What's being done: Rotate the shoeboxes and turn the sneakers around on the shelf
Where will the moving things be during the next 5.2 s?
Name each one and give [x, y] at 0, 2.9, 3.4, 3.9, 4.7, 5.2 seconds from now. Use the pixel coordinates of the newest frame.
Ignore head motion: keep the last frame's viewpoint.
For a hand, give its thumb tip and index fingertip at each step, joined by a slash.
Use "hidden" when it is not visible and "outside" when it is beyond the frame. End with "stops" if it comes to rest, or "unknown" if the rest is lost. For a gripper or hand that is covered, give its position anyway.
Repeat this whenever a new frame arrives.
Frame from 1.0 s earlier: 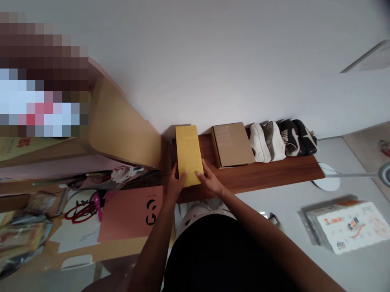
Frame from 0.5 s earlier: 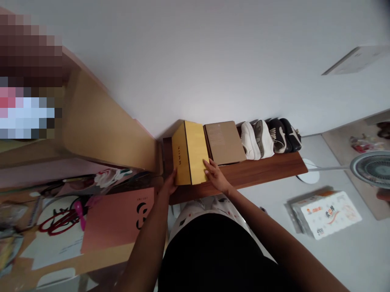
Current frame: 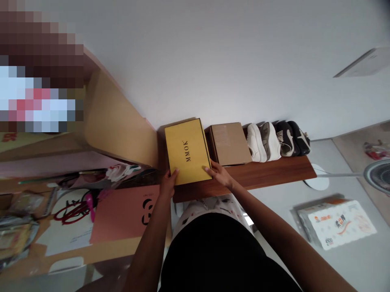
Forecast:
left hand: [178, 169]/[177, 167] [229, 160]/[223, 156] [230, 162]/[217, 155] [221, 161]/[221, 163] [223, 159]/[217, 156] [221, 158]/[214, 156]

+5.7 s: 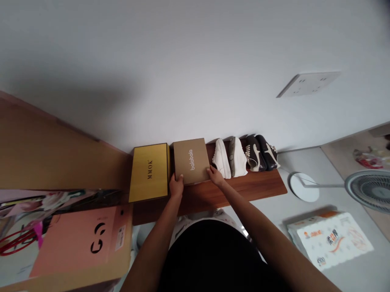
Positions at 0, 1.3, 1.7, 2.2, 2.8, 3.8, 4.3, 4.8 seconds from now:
left hand: [183, 175]/[177, 171] [229, 176]/[226, 171] [228, 172]/[227, 171] [228, 171]/[228, 171] [260, 173]/[254, 169] [261, 165]/[260, 165] [263, 165]/[263, 164] [158, 199]/[159, 200]
right hand: [206, 169]/[207, 165] [237, 174]/[240, 170] [236, 170]/[234, 169] [234, 168]/[231, 168] [267, 165]/[268, 165] [265, 164]/[266, 164] [270, 161]/[270, 158] [214, 192]/[214, 194]

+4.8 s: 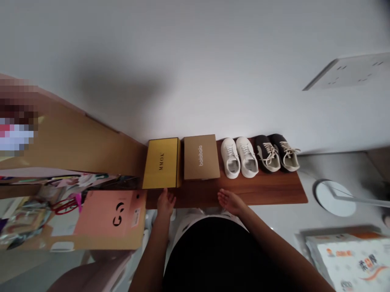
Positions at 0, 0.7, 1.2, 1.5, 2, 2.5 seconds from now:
yellow shoebox: [161, 163] [153, 168] [163, 165] stops
left hand: [167, 189]/[167, 190] [164, 195]/[165, 192] [169, 197]/[173, 192] [173, 203]/[171, 193] [243, 175]/[243, 172] [228, 171]/[228, 170]
right hand: [221, 191]/[220, 192] [197, 187]/[200, 181] [199, 183]/[195, 181] [218, 193]/[217, 189] [244, 172]/[242, 169] unknown

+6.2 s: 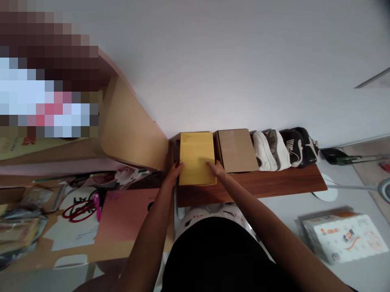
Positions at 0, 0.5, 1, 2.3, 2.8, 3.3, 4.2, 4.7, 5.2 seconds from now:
left hand: [184, 163]/[183, 162] [181, 162]/[190, 165] [179, 169]/[183, 169] [187, 170]/[192, 171] [183, 173]/[181, 170] unknown

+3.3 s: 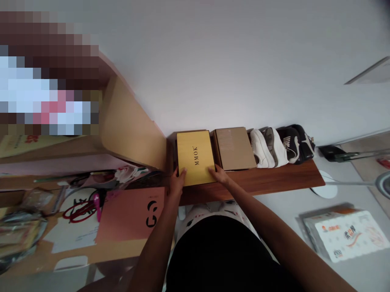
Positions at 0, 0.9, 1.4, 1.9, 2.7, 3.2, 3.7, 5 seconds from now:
right hand: [207, 168]/[208, 166] [216, 162]/[216, 157] [247, 154]/[248, 151] [243, 151]/[244, 152] [249, 158]/[237, 156] [247, 165]/[240, 158] [260, 162]/[258, 152] [249, 159]/[244, 158]

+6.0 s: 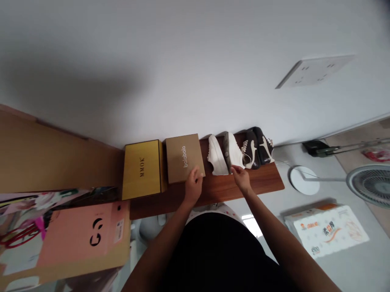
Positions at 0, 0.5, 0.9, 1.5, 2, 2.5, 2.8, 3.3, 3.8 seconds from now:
right hand: [229, 168]/[229, 167] [231, 169]/[237, 163] [231, 166]/[234, 163] [227, 165]/[226, 164] [226, 166]/[225, 163] [262, 161]/[265, 158] [263, 160]/[264, 159] [263, 162]/[264, 160] [260, 161]/[260, 159]

